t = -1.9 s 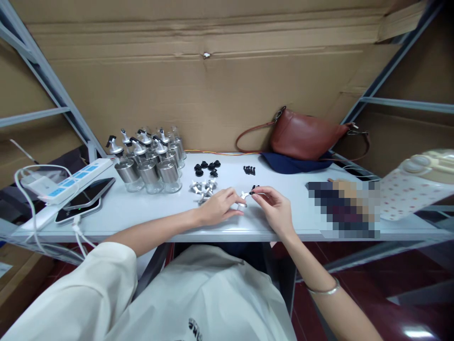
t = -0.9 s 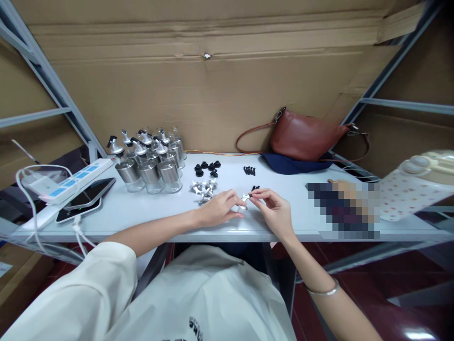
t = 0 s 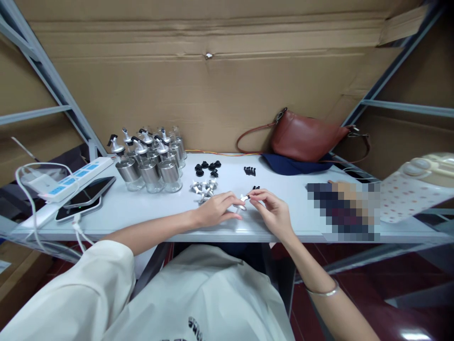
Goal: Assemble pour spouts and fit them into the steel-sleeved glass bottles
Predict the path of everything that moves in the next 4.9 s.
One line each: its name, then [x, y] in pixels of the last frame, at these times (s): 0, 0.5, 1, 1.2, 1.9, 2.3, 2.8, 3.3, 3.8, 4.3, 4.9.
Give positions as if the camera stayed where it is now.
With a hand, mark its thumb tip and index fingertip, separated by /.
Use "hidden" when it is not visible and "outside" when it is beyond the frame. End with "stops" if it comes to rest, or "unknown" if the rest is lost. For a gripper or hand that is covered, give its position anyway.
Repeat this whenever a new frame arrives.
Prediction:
black ribbed stopper: hidden hidden hidden hidden hidden [233, 193] [233, 195] [234, 197] [235, 200] [236, 197] [236, 203]
left hand: [242, 220]/[245, 206] [245, 224]/[248, 205] [237, 201]/[242, 196] [205, 166]/[209, 166] [200, 163]/[205, 164] [225, 191]/[225, 194] [226, 193]/[227, 196] [226, 194]/[227, 196] [227, 196]/[228, 198] [232, 201]/[236, 193] [233, 207]/[237, 203]
right hand: [252, 200]/[251, 203] [251, 200]/[252, 201] [249, 200]/[249, 201] [251, 198]/[251, 200] [250, 198]/[251, 199] [251, 197]/[250, 195] [245, 203]/[246, 202] [246, 203]/[247, 203] [244, 206]/[245, 204] [246, 203]/[248, 202] [244, 207]/[244, 206]

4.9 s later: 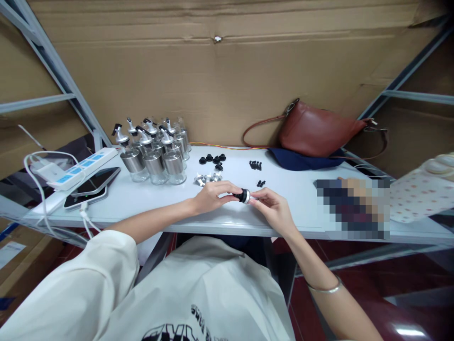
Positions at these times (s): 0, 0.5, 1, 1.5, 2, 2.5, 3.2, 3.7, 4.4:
silver pour spout: [248, 197] [245, 193] hidden hidden hidden hidden [241, 210] [245, 187] [242, 185]
left hand: [238, 200]/[242, 196] [242, 200]/[241, 192] [244, 196]/[240, 188] [244, 205]/[236, 197] [239, 212]/[236, 201] [239, 211]/[235, 201] [238, 211]/[235, 202] [245, 204]/[242, 191] [242, 199]/[248, 192]
right hand: [249, 201]/[249, 199] [242, 200]/[240, 187] [246, 197]/[245, 190] [243, 204]/[243, 197] [243, 209]/[242, 201] [244, 210]/[243, 203] [242, 210]/[243, 204] [245, 200]/[252, 194] [263, 171]/[260, 172]

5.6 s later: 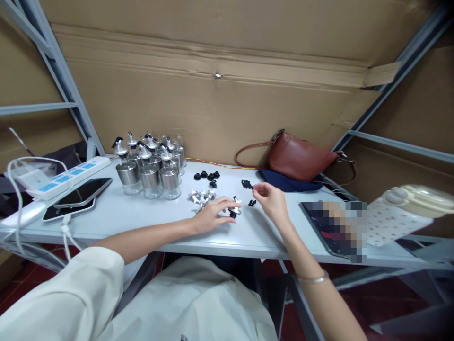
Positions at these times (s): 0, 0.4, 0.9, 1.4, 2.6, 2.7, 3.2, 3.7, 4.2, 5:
silver pour spout: [236, 206] [238, 207] [241, 207] [240, 207] [252, 206] [254, 207] [258, 199] [273, 198] [259, 162] [246, 173]
black ribbed stopper: [233, 214] [233, 215] [234, 216] [234, 216] [244, 211] [245, 211] [255, 205] [268, 206] [251, 176] [240, 187]
black lever cap: [250, 188] [241, 200] [240, 200] [239, 201] hidden hidden [260, 192] [275, 190] [263, 156] [250, 167]
steel-sleeved glass bottle: [175, 162] [175, 162] [175, 162] [175, 162] [175, 162] [175, 162] [187, 145] [238, 206] [236, 207] [235, 209]
left hand: [236, 222]/[243, 209] [236, 223]/[244, 214] [236, 223]/[242, 212] [235, 224]/[240, 214] [207, 139]/[208, 130] [191, 142]/[189, 136] [197, 134]/[192, 128] [237, 183]/[237, 187] [240, 199]/[244, 163] [240, 202]/[239, 180]
right hand: [254, 193]/[252, 190] [250, 206]/[245, 203] [245, 211]/[242, 203] [238, 216]/[239, 206] [247, 207]/[246, 202] [250, 206]/[244, 205] [254, 206]/[249, 199] [263, 208]/[268, 202] [244, 188]/[250, 162] [239, 195]/[236, 175]

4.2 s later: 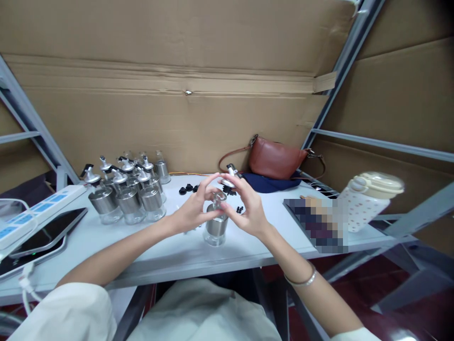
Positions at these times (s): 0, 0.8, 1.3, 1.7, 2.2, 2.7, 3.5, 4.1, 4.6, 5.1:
silver pour spout: [231, 175] [222, 187] [219, 192] [220, 196] [195, 144] [162, 140] [157, 156] stops
black ribbed stopper: [228, 188] [220, 200] hidden hidden hidden hidden hidden hidden hidden hidden
black lever cap: [233, 170] [224, 180] [223, 187] [225, 191] [196, 132] [163, 134] [156, 150] stops
steel-sleeved glass bottle: [216, 223] [214, 226] [214, 228] [215, 232] [191, 180] [164, 165] [165, 181] stops
silver pour spout: hidden hidden hidden hidden hidden [197, 223] [198, 225] [228, 226] stops
left hand: [222, 212]/[221, 175] [222, 215]/[219, 192] [221, 213]/[214, 204] [222, 214]/[217, 207] [200, 160]/[190, 121] [166, 150]/[164, 138] [186, 166]/[187, 162] [225, 241]/[232, 228] [224, 239]/[232, 230] [225, 243]/[229, 233]
right hand: [224, 201]/[224, 175] [220, 208]/[214, 188] [223, 208]/[213, 202] [226, 210]/[215, 202] [245, 215]/[247, 194] [225, 234]/[217, 220] [201, 235]/[195, 229] [233, 224]/[235, 222] [247, 217]/[240, 206] [242, 220]/[239, 218]

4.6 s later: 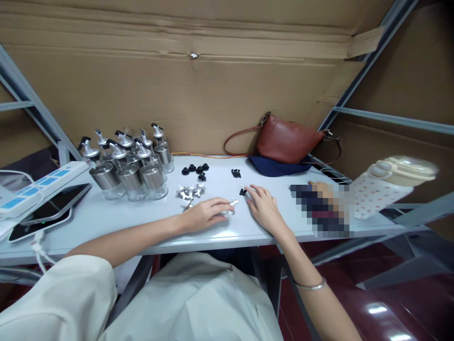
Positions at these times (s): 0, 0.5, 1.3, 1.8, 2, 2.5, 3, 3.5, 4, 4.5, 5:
right hand: [250, 199]/[244, 188] [245, 202]/[242, 200] [241, 204]/[235, 201] [240, 204]/[233, 202] [239, 204]/[231, 201] [239, 203]/[236, 204] [240, 202]/[235, 202] [229, 216]/[236, 201] [231, 214]/[233, 207] [230, 212]/[234, 199] [230, 213]/[235, 203]

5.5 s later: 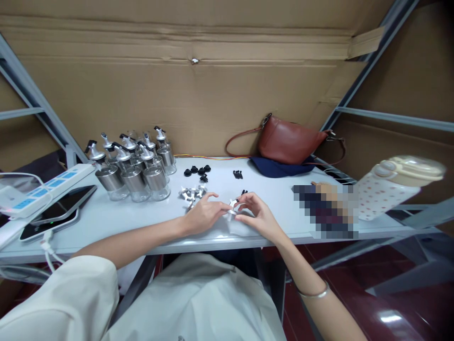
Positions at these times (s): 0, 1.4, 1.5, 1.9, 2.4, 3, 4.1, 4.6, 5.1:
silver pour spout: [233, 207] [234, 215] [234, 216] [234, 204] [234, 200] [234, 200] [233, 203] [233, 202] [241, 197]
black ribbed stopper: [204, 178] [204, 178] [204, 178] [204, 178] [204, 178] [203, 179] [200, 176] [200, 172] [222, 201]
left hand: [225, 212]/[231, 210] [223, 213]/[229, 218] [225, 216]/[230, 220] [213, 184]/[218, 179] [205, 177]/[203, 176] [198, 176]/[202, 175] [196, 181]/[201, 172] [194, 175]/[201, 167] [215, 201]/[213, 185]
right hand: [234, 215]/[240, 203] [232, 217]/[237, 224] [232, 215]/[237, 228] [238, 202]/[233, 207] [241, 200]/[238, 201] [240, 201]/[237, 201] [238, 201]/[235, 202] [239, 201]/[236, 201] [246, 200]/[244, 198]

